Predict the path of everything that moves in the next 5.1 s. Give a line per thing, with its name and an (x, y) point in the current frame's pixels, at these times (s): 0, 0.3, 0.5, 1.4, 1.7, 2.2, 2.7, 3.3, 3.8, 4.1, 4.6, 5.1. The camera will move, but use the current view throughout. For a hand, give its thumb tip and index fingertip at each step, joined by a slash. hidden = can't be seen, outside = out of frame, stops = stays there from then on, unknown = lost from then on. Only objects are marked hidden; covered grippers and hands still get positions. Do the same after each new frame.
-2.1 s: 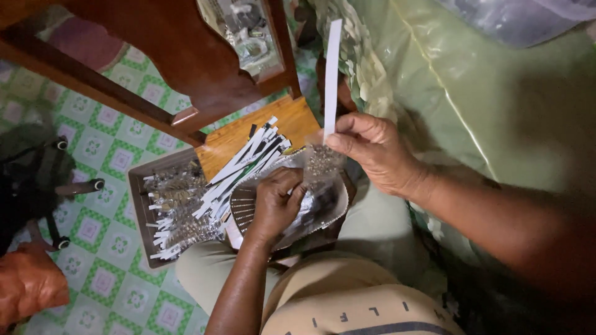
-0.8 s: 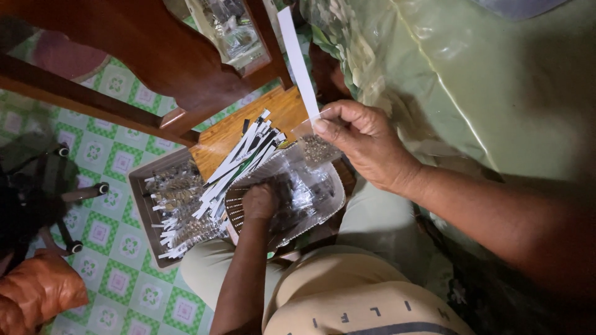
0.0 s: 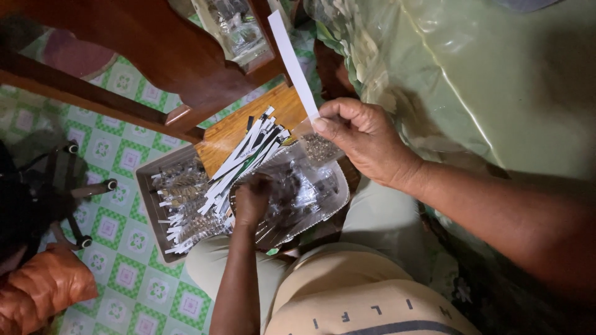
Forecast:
white card strip with small packets attached: (303, 91) (300, 98) (298, 101) (293, 118) (289, 128) (279, 130) (269, 142) (266, 145) (273, 148) (272, 146) stops
small clear packet of peppercorns: hidden (282, 181) (291, 171) (290, 177) (287, 181) (309, 172) (307, 177) (306, 176) hidden hidden hidden hidden
left hand: (275, 185)/(273, 184) (270, 176)/(268, 174) (270, 177)/(268, 169) (273, 188)/(261, 176) (267, 183)/(260, 177) (300, 163)/(288, 147) (292, 161)/(255, 129) (295, 159)/(253, 128) (302, 164)/(262, 130) (297, 162)/(259, 128) (299, 163)/(260, 125) (305, 162)/(266, 124)
right hand: (311, 121)/(312, 116) (312, 125)/(312, 119) (312, 130)/(310, 123) (312, 141)/(308, 133) (310, 148)/(304, 140) (312, 149)/(299, 143) (316, 159)/(285, 133) (311, 158)/(288, 139) (304, 162)/(301, 155) (305, 161)/(303, 158) (305, 162)/(302, 159) (305, 161)/(302, 152)

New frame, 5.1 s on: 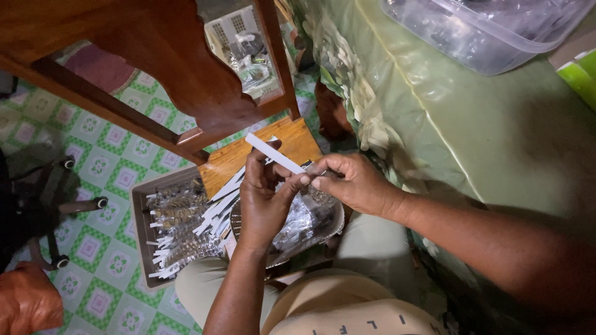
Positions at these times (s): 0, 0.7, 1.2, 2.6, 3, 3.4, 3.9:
white card strip with small packets attached: (287, 163) (294, 161) (296, 153) (289, 156) (286, 161) (279, 172) (281, 180)
metal stapler: hidden hidden hidden (165, 212) (242, 175) (260, 179) (264, 181)
left hand: (312, 179)/(281, 145) (302, 174)/(299, 174) (262, 202)/(259, 199) (176, 221)/(178, 208) (264, 186)/(253, 161) (281, 190)/(270, 163) (289, 188)/(277, 167)

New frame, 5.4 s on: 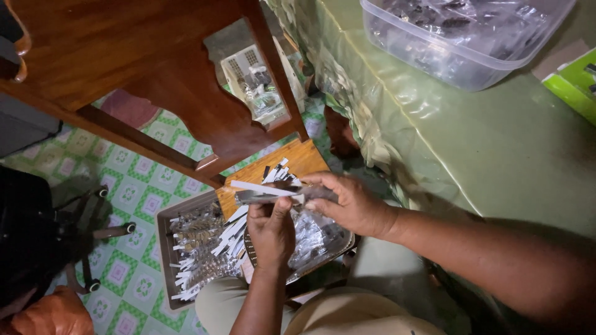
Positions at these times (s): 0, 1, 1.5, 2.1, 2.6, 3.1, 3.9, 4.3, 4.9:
white card strip with small packets attached: (281, 193) (296, 172) stops
left hand: (290, 196)/(281, 190) (261, 265)/(248, 267) (255, 265)/(246, 261) (284, 228)/(282, 220) (292, 244)/(292, 245) (284, 249)/(282, 250) (305, 257)/(302, 260) (299, 257)/(295, 252) (285, 231)/(282, 228)
right hand: (307, 205)/(302, 180) (314, 190)/(313, 180) (316, 189)/(315, 179) stops

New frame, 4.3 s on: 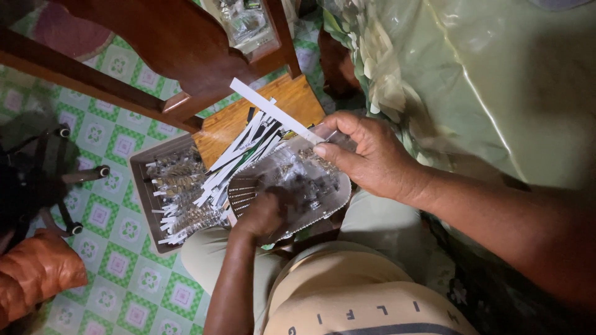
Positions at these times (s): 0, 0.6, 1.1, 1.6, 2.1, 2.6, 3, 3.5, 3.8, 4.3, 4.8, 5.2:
white card strip with small packets attached: (292, 124) (295, 126) (296, 126) (294, 130) (298, 123) (284, 133) (282, 138) (277, 137) (276, 140) (281, 142) (282, 141) (288, 139)
small clear packet of peppercorns: hidden (289, 181) (297, 179) (285, 184) (264, 187) (298, 171) (303, 171) (302, 168) (302, 171) hidden hidden hidden
left hand: (291, 216)/(285, 209) (276, 194)/(273, 191) (274, 178)/(273, 171) (255, 192)/(261, 185) (234, 198)/(238, 192) (287, 165)/(283, 161) (294, 154)/(250, 128) (301, 153)/(237, 110) (301, 154)/(236, 110) (314, 155)/(238, 104) (312, 158)/(247, 110) (198, 162)/(164, 145)
right hand: (319, 147)/(316, 133) (321, 149)/(318, 134) (320, 147)/(316, 134) (317, 152)/(315, 142) (318, 142)/(317, 142) (315, 152)/(309, 143) (316, 152)/(311, 146) (321, 154)/(312, 153) (314, 165)/(308, 157) (309, 162)/(312, 155) (313, 159)/(309, 153) (314, 154)/(313, 151)

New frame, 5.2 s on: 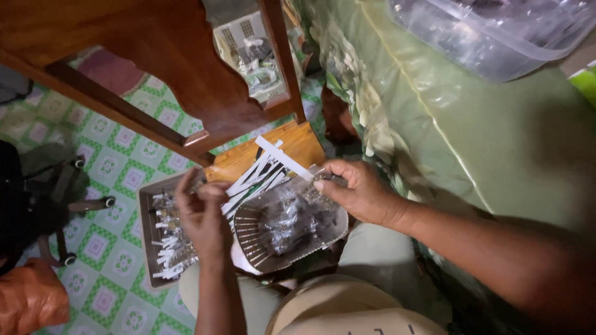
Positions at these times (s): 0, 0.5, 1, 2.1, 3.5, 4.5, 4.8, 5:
white card strip with small packets attached: (296, 167) (297, 167) (295, 167) (285, 190) (292, 200) (292, 181) (297, 177) (296, 179)
metal stapler: hidden hidden hidden (253, 198) (268, 202) (254, 191) (251, 193) (255, 197)
left hand: (218, 183)/(192, 168) (251, 252)/(242, 250) (245, 251)/(246, 250) (277, 209)/(266, 195) (299, 207)/(287, 193) (278, 202)/(265, 188) stops
right hand: (317, 181)/(316, 178) (318, 186)/(316, 183) (318, 185)/(319, 184) (311, 196)/(309, 195) (306, 205)/(306, 190) (312, 191)/(308, 165) (316, 192)/(311, 175) (315, 194)/(310, 176)

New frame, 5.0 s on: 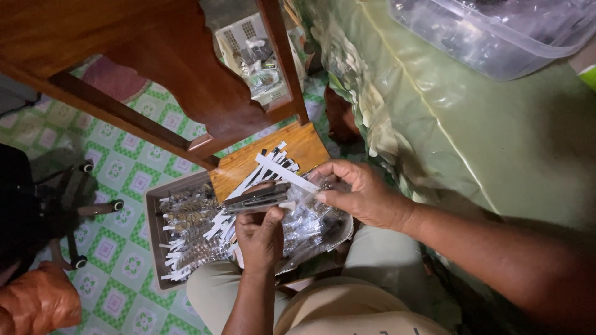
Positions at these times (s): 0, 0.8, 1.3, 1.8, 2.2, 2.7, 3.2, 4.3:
white card strip with small packets attached: (299, 181) (304, 179) (307, 181) (308, 182) (310, 176) (311, 164) (311, 166) (313, 154)
metal stapler: (258, 200) (242, 210) (209, 246) hidden hidden hidden hidden hidden
left hand: (281, 206)/(268, 188) (259, 218)/(255, 198) (229, 237)/(225, 238) (259, 249)/(252, 255) (251, 249)/(247, 253) (276, 222)/(274, 216) (300, 245)/(294, 221) (278, 202)/(276, 198)
right hand: (318, 196)/(312, 178) (321, 193)/(317, 181) (321, 193)/(318, 186) (322, 193)/(317, 181) (323, 192)/(321, 179) (322, 183)/(321, 167) (324, 181)/(323, 166) (325, 172)/(325, 141)

